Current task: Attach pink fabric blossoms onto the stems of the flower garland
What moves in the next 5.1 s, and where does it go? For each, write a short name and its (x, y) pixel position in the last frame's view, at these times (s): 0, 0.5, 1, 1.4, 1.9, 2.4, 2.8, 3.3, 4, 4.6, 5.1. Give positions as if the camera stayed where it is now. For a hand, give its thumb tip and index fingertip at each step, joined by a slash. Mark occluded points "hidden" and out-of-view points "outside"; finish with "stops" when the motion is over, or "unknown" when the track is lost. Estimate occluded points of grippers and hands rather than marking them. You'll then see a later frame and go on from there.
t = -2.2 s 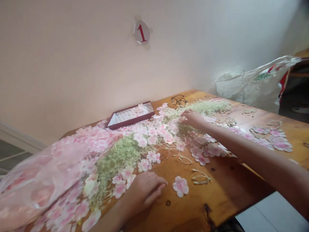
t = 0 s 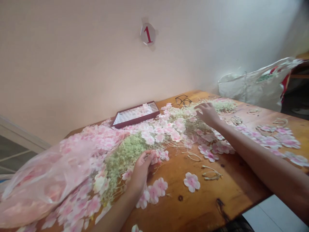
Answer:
pink blossom sprig: (154, 157) (154, 156) (154, 158) (154, 156) (153, 156) (156, 157) (158, 157) (159, 156) (151, 152) stops
left hand: (155, 153)/(154, 154) (155, 153)/(154, 154) (156, 153)/(155, 155) (153, 153)/(152, 152) (154, 154)/(153, 153) (157, 156)/(157, 153) (157, 156)/(156, 152) (157, 156)/(156, 155) (149, 151)/(150, 152) stops
right hand: (199, 112)/(196, 110) (201, 109)/(203, 110) unknown

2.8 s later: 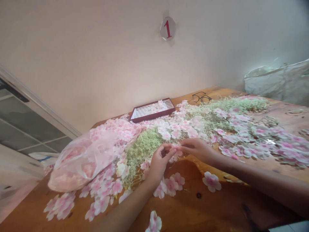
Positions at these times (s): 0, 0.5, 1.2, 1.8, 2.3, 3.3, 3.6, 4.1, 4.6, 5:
pink blossom sprig: (176, 151) (177, 150) (168, 145) (168, 145) (169, 145) (173, 148) (177, 149) (180, 152) (183, 139) (192, 128)
left hand: (175, 150)/(174, 147) (175, 150)/(174, 149) (167, 144)/(167, 145) (166, 143)/(167, 146) (167, 144)/(167, 146) (171, 147)/(172, 148) (173, 148)/(174, 147) (178, 154)/(179, 153) (178, 152)/(179, 152) (210, 189)/(213, 184)
right hand: (179, 148)/(181, 154) (180, 147)/(181, 152) (189, 132)/(187, 135) (181, 143)/(181, 145) (178, 146)/(179, 147) (178, 148)/(177, 148) (177, 145)/(176, 148) (175, 158)/(172, 149) (184, 140)/(185, 144) (191, 128)/(194, 134)

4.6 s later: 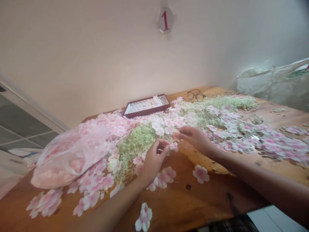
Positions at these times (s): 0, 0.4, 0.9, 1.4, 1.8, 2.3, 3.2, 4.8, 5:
flat pink fabric blossom: (201, 174) (199, 171) (186, 166) (175, 162) stops
pink blossom sprig: (176, 135) (185, 124) (192, 116) (185, 126) (176, 140) (174, 142) (175, 144) (187, 162) (187, 167)
left hand: (170, 147)/(171, 147) (199, 181)/(202, 177) (201, 162)/(206, 153) (183, 148)/(182, 150) (169, 144)/(171, 142) (169, 145)/(171, 144) (170, 146)/(170, 147) (185, 160)/(190, 156) (181, 148)/(186, 143)
right hand: (177, 135)/(177, 139) (184, 123)/(187, 129) (194, 115)/(193, 119) (186, 126)/(186, 130) (177, 140)/(178, 143) (176, 142)/(176, 144) (175, 143)/(176, 148) unknown

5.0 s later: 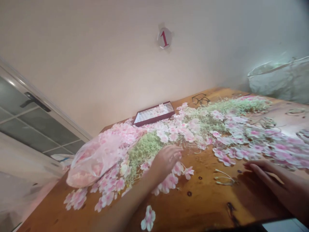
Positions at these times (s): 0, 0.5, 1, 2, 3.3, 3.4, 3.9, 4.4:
pale pink fabric blossom: hidden hidden (163, 115) (165, 112) (156, 122) stops
left hand: (179, 156)/(185, 151) (168, 124)/(166, 124) (166, 118)/(165, 119) (169, 114)/(169, 115) (157, 124)/(155, 118) (158, 124)/(156, 117) (159, 125)/(158, 123) (156, 124)/(155, 123)

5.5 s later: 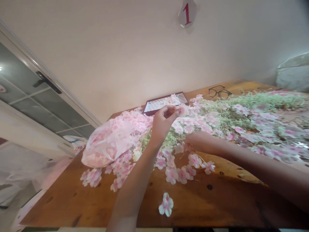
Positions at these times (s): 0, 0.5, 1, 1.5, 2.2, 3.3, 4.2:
pale pink fabric blossom: (181, 111) (180, 111) (181, 112) (178, 111) (184, 112) (191, 112) (188, 112)
left hand: (180, 111)/(178, 110) (180, 111)/(177, 110) (180, 111)/(178, 111) (176, 111)/(175, 110) (185, 113)/(183, 113) (191, 118)/(191, 118) (185, 116)/(185, 115)
right hand: (191, 147)/(190, 149) (190, 140)/(189, 142) (182, 137)/(182, 138) (186, 116)/(181, 116) (189, 116)/(188, 108) (193, 117)/(188, 109) (188, 114)/(190, 116)

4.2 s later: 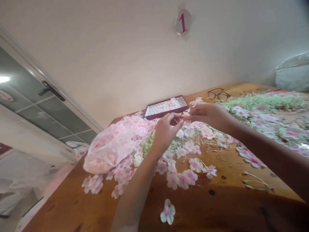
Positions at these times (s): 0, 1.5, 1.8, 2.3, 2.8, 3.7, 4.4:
pink blossom sprig: (211, 171) (187, 116) (188, 117) (186, 119) (187, 117) (186, 127) hidden
left hand: (184, 120)/(184, 119) (183, 118)/(186, 121) (185, 120)/(185, 123) (185, 121)/(187, 123) (184, 118)/(188, 121) (180, 114)/(179, 120) (173, 113)/(174, 115)
right hand: (187, 118)/(188, 120) (189, 116)/(191, 118) (188, 116)/(190, 119) (188, 120)/(189, 122) (188, 115)/(190, 120) (187, 122)/(191, 126) (204, 111)/(207, 116)

